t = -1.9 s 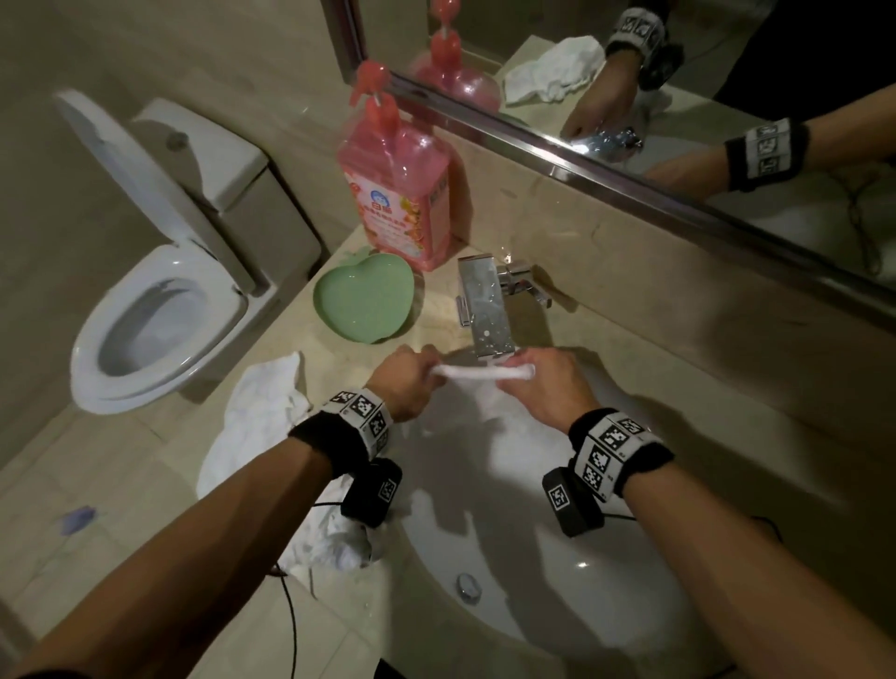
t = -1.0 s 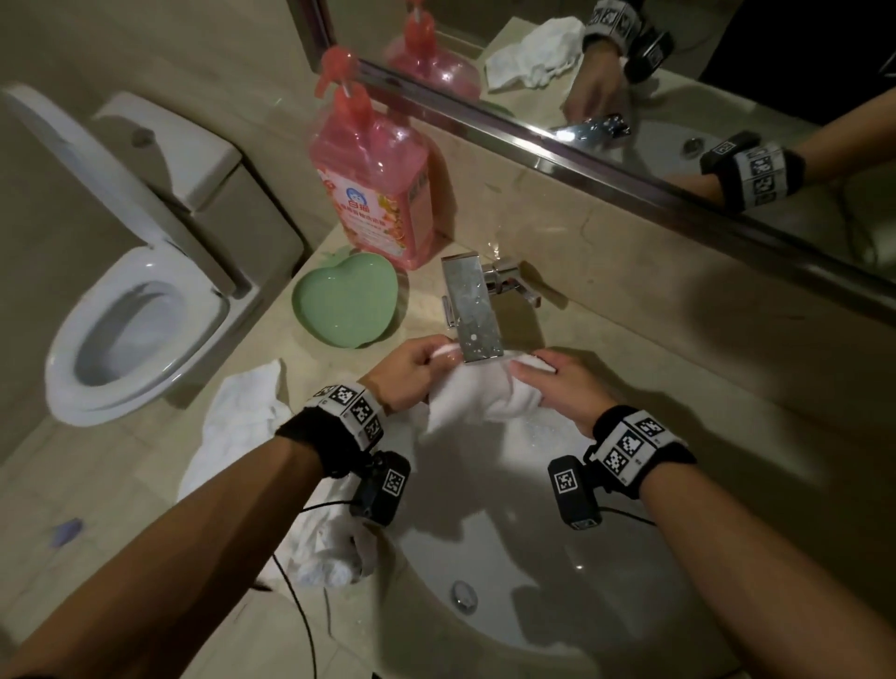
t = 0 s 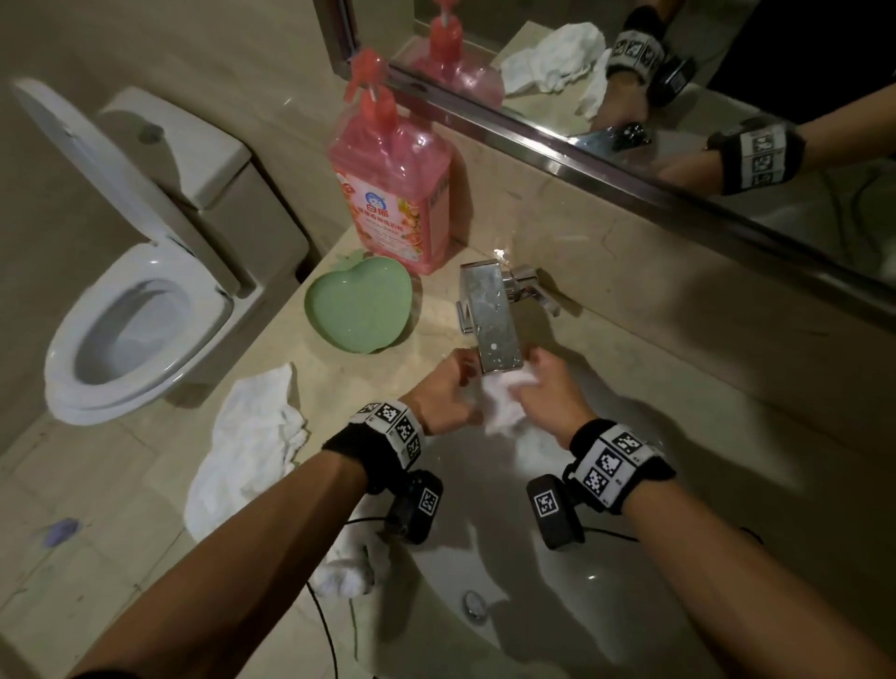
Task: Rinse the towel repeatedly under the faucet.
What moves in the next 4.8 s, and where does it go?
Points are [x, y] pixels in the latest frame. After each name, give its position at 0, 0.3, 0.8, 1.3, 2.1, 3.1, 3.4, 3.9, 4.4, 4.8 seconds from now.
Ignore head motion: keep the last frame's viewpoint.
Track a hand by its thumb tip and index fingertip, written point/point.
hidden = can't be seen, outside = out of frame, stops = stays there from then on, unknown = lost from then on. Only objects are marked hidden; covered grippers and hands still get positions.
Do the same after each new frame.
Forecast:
small wet white towel: [504, 393] [518, 389] [500, 394] [512, 388] [484, 385] [484, 399] [456, 392] [504, 383] [519, 393] [510, 387]
left hand: [484, 414]/[484, 365] [515, 405]/[517, 373] [490, 377]/[483, 382] [528, 395]/[511, 398] [495, 404]/[477, 373] [458, 357]/[451, 358] [430, 356]/[416, 376] [509, 387]/[508, 390] [505, 395]/[503, 376] [505, 406]/[492, 394]
right hand: [511, 386]/[504, 354] [531, 398]/[535, 372] [491, 409]/[507, 393] [509, 399]/[509, 376] [489, 399]/[498, 383] [493, 376]/[498, 380] [488, 378]/[485, 381] [476, 401]/[479, 373] [524, 409]/[530, 382] [497, 406]/[513, 407]

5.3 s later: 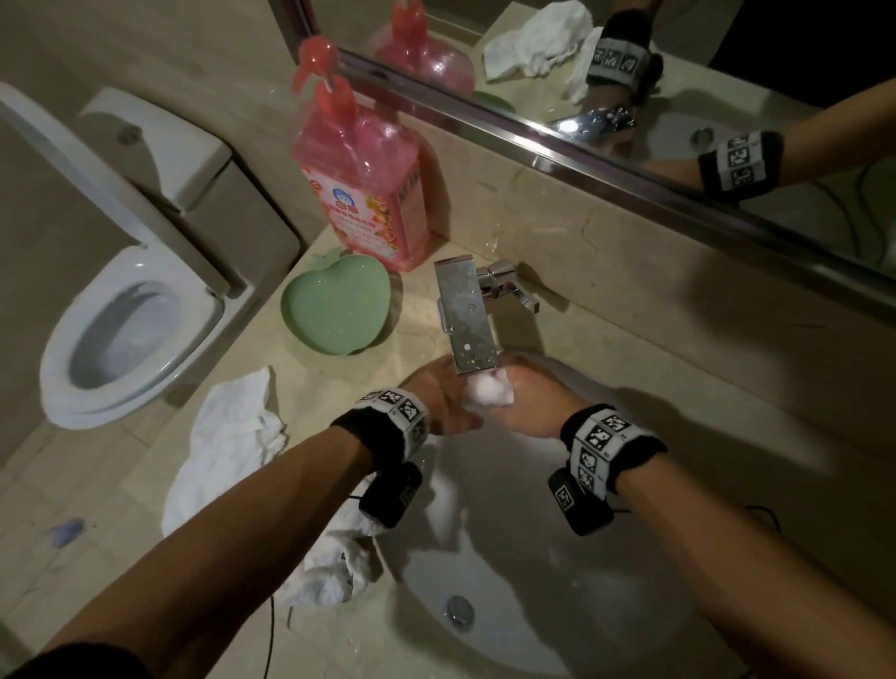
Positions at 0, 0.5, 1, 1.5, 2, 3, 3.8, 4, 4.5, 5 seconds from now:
small wet white towel: [489, 388] [478, 386] [500, 386] [464, 400] [510, 413] [533, 389] [493, 400] [472, 396] [452, 397] [442, 391]
left hand: [485, 406]/[493, 378] [463, 412]/[474, 373] [492, 394]/[497, 366] [464, 385]/[457, 390] [477, 380]/[489, 376] [467, 374]/[467, 383] [429, 354]/[412, 388] [410, 352]/[399, 384] [437, 394]/[417, 347] [420, 356]/[424, 367]
right hand: [478, 407]/[482, 390] [481, 405]/[487, 362] [509, 396]/[532, 394] [464, 404]/[476, 400] [530, 378]/[528, 399] [580, 338]/[588, 334] [541, 363]/[550, 364] [520, 364]/[526, 371] [468, 371]/[458, 370] [452, 383]/[463, 375]

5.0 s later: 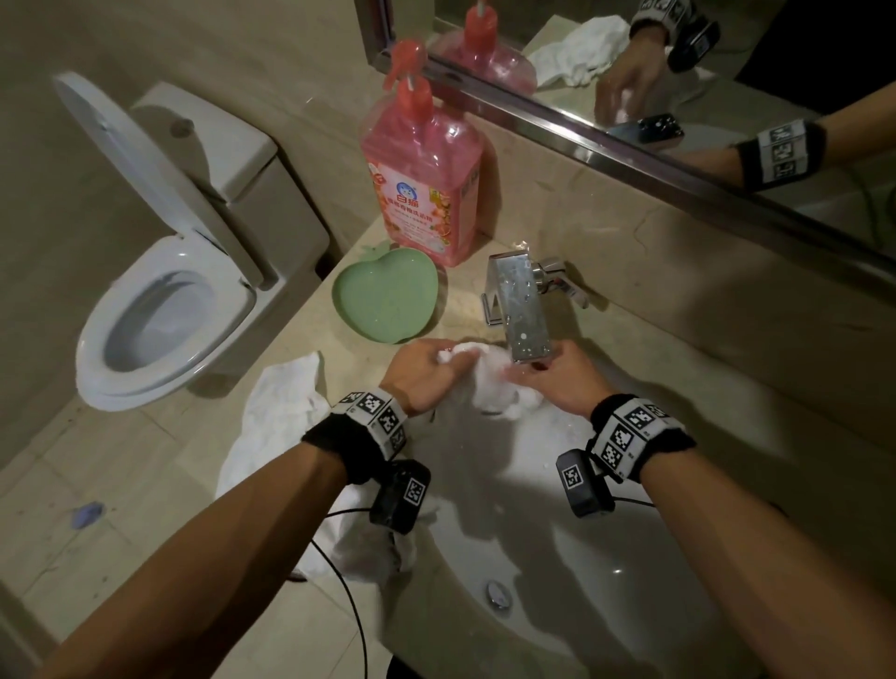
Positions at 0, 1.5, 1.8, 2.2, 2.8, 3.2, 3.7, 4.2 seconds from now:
small wet white towel: [490, 381] [521, 386] [526, 411] [554, 392] [491, 391] [512, 389] [541, 385] [552, 383]
left hand: [473, 345]/[473, 357] [522, 391]/[525, 392] [502, 383]/[494, 353] [532, 367]/[530, 366] [483, 349]/[476, 371] [493, 358]/[474, 361] [520, 399]/[527, 362] [546, 384]/[534, 382]
right hand: [500, 373]/[509, 367] [510, 414]/[510, 373] [556, 396]/[530, 381] [594, 378]/[575, 372] [518, 380]/[517, 390] [529, 358]/[523, 358] [551, 384]/[540, 358] [550, 407]/[561, 371]

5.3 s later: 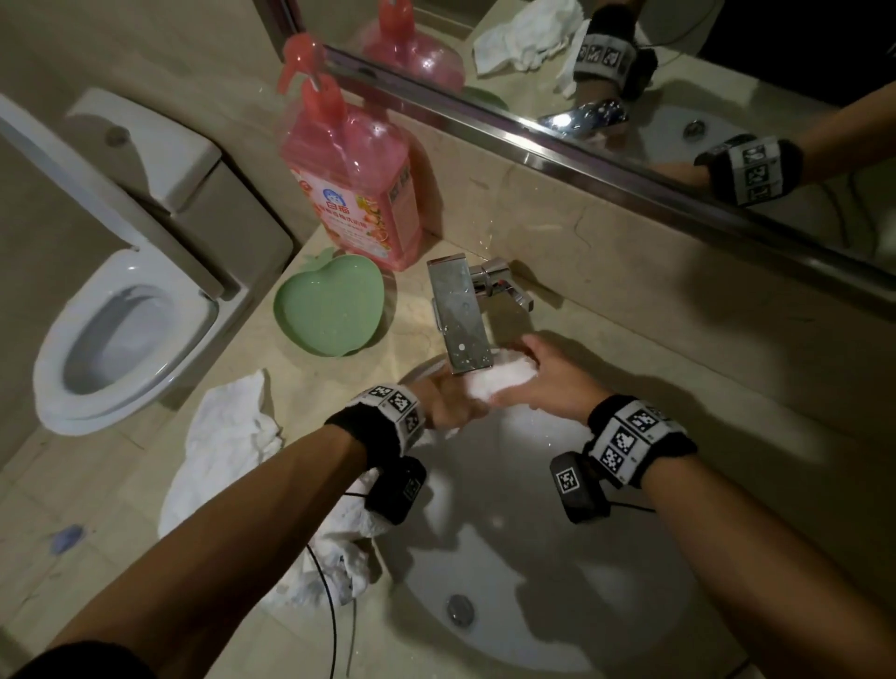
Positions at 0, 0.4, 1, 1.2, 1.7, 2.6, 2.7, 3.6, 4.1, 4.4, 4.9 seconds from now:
small wet white towel: [496, 379] [468, 391] [480, 397] [485, 399] [477, 399] [501, 391] [488, 396] [487, 389] [480, 397] [451, 395] [483, 384]
left hand: [488, 404]/[488, 373] [457, 378]/[474, 366] [443, 380]/[442, 378] [438, 381]/[448, 359] [427, 386]/[443, 369] [481, 395]/[475, 381] [459, 386]/[463, 376] unknown
right hand: [491, 398]/[517, 339] [477, 398]/[488, 378] [517, 398]/[503, 368] [536, 399]/[509, 372] [532, 390]/[499, 380] [499, 412]/[504, 372] [484, 425]/[493, 400] [492, 394]/[494, 395] [471, 408]/[475, 380] [467, 403]/[459, 403] [479, 392]/[484, 344]

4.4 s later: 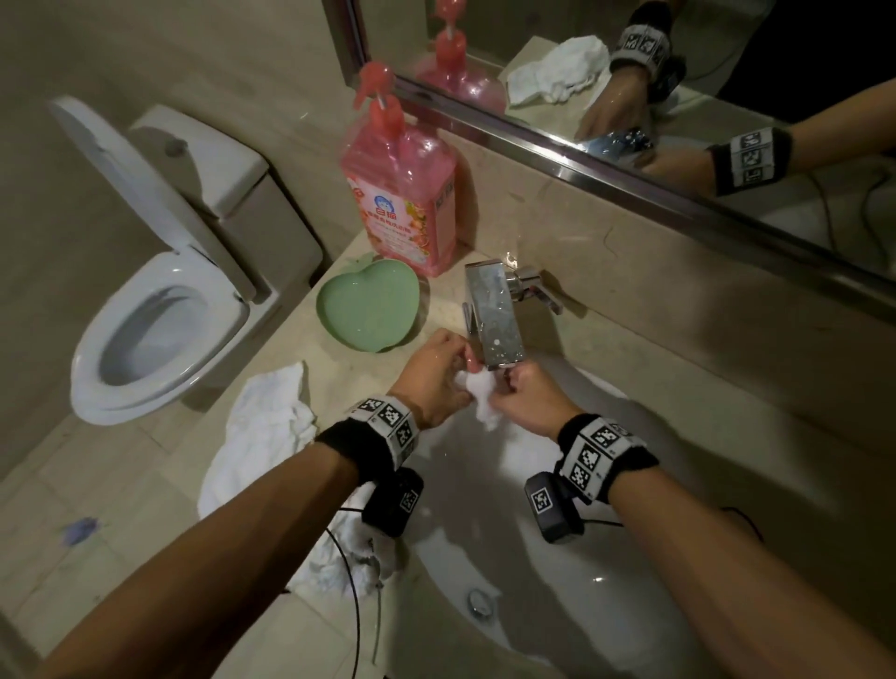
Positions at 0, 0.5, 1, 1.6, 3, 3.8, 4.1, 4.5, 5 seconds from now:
small wet white towel: [482, 392] [512, 383] [527, 388] [502, 382] [514, 390] [483, 379] [499, 381] [518, 397] [511, 392]
left hand: [470, 396]/[474, 368] [489, 386]/[493, 367] [496, 366]/[482, 362] [470, 385]/[482, 373] [509, 408]/[496, 381] [491, 405]/[469, 379] [508, 399]/[480, 364] [505, 374]/[499, 374] [463, 383]/[473, 360]
right hand: [495, 401]/[489, 400] [508, 391]/[515, 345] [539, 376]/[544, 366] [491, 391]/[487, 368] [515, 394]/[514, 377] [490, 394]/[488, 372] [515, 385]/[514, 370] [524, 405]/[528, 379] [535, 396]/[532, 352]

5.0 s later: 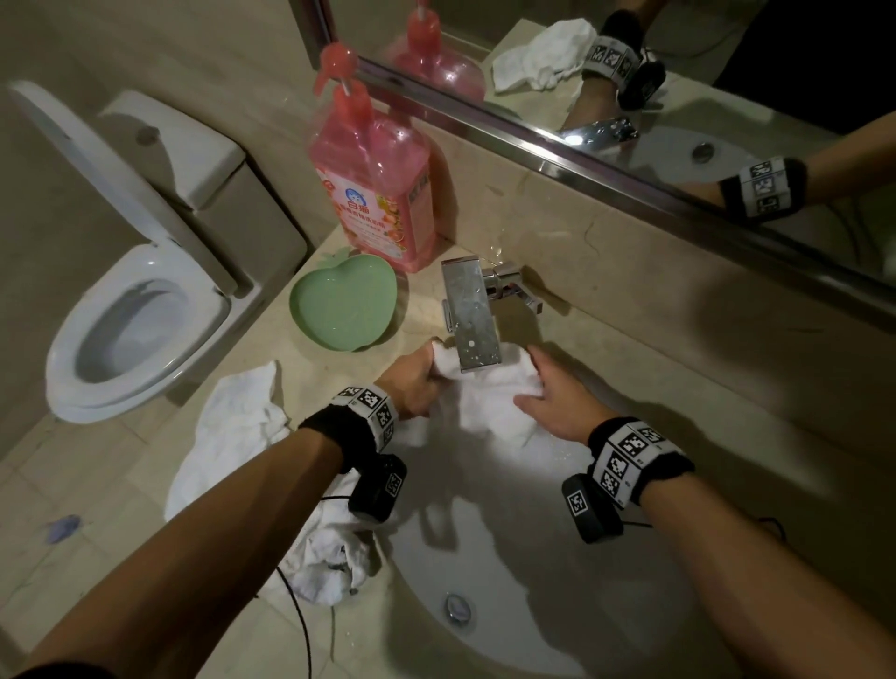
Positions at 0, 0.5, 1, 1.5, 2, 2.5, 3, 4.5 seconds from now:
small wet white towel: [490, 392] [471, 401] [504, 390] [474, 389] [493, 393] [479, 394] [480, 386] [499, 384]
left hand: [440, 383]/[451, 360] [428, 385]/[443, 394] [483, 403]/[483, 375] [462, 403]/[465, 351] [492, 391]/[484, 372] [472, 395]/[477, 375] [459, 388]/[459, 366] [491, 408]/[492, 382]
right hand: [514, 396]/[512, 351] [521, 396]/[487, 384] [524, 390]/[513, 350] [464, 419]/[466, 372] [496, 384]/[500, 381] [499, 392]/[479, 388] [491, 396]/[497, 369] [510, 404]/[501, 372]

